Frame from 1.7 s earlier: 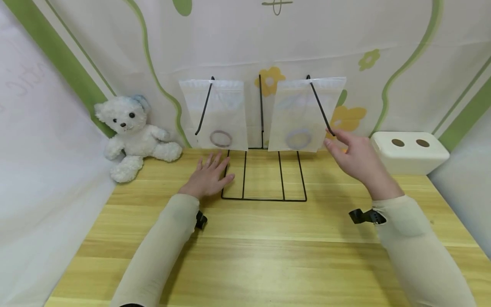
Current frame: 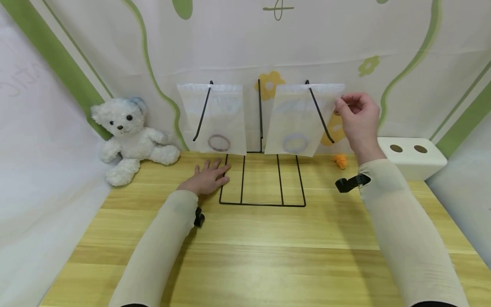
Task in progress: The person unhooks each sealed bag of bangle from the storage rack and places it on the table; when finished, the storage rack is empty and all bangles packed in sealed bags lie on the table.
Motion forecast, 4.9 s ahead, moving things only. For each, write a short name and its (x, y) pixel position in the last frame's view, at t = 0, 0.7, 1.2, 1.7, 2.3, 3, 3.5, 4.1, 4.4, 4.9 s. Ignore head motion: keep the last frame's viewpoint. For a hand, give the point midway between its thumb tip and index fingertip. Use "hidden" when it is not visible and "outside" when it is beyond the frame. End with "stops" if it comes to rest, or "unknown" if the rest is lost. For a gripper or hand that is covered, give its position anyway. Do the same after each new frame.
sealed bag with lavender bangle: (300, 120) (301, 121) (303, 122) (307, 129) (312, 139) (319, 154) (320, 164) (323, 171) (330, 178) (371, 197)
right hand: (341, 98) (346, 95) (342, 98) (348, 100) (354, 111) (365, 127) (370, 136) (377, 146) (387, 152) (428, 172)

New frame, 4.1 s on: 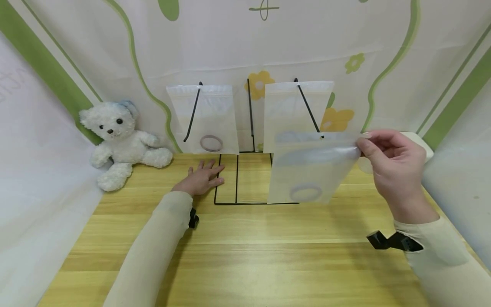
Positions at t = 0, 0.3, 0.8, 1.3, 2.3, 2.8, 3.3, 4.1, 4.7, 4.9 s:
sealed bag with lavender bangle: (312, 168) (321, 174) (366, 189) (388, 194) (396, 226) (398, 235) (398, 235) (391, 236) stops
right hand: (364, 142) (374, 147) (414, 165) (428, 167) unknown

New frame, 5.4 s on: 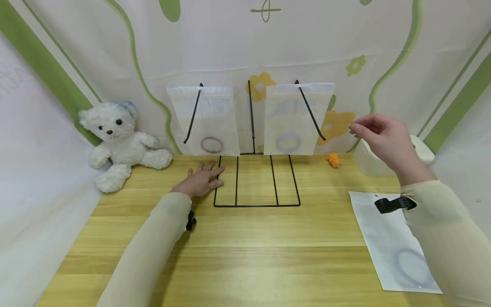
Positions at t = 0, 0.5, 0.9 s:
right hand: (355, 127) (342, 107) (337, 96)

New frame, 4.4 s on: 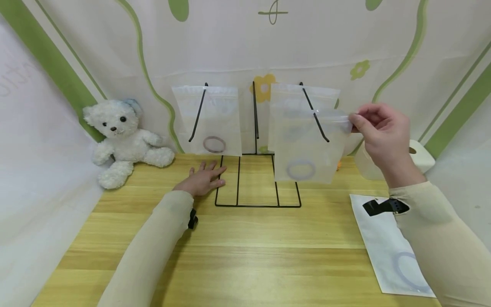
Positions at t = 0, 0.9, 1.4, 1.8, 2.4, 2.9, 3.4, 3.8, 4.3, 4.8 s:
sealed bag with lavender bangle: (308, 146) (315, 162) (320, 170) (321, 172) (329, 196) (322, 205) (320, 213) (324, 223) (326, 231) (331, 232)
right hand: (355, 116) (365, 133) (371, 141) (374, 145) (382, 170) (355, 164) (344, 172) (343, 182) (341, 192) (343, 193)

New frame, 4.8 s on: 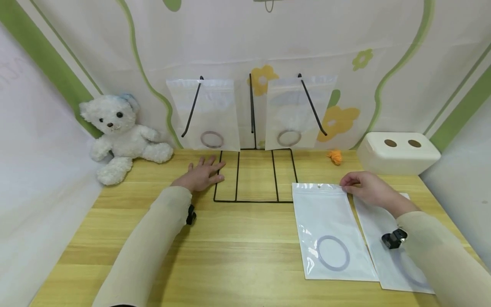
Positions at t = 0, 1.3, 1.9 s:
right hand: (344, 189) (342, 132) (337, 84)

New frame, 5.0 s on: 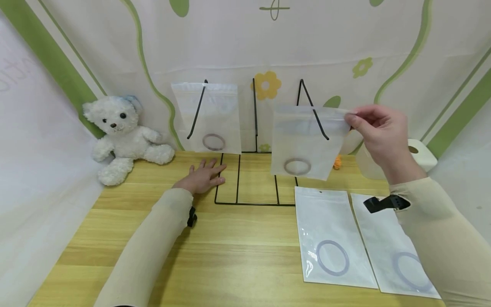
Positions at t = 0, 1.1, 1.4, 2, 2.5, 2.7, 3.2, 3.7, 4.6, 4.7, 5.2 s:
sealed bag with dark bangle: (307, 142) (311, 153) (313, 158) (316, 167) (318, 172) (314, 177) (293, 189) (267, 214) (265, 222) stops
right hand: (350, 116) (359, 129) (363, 132) (367, 140) (373, 147) (369, 152) (344, 170) (308, 185) (288, 182) stops

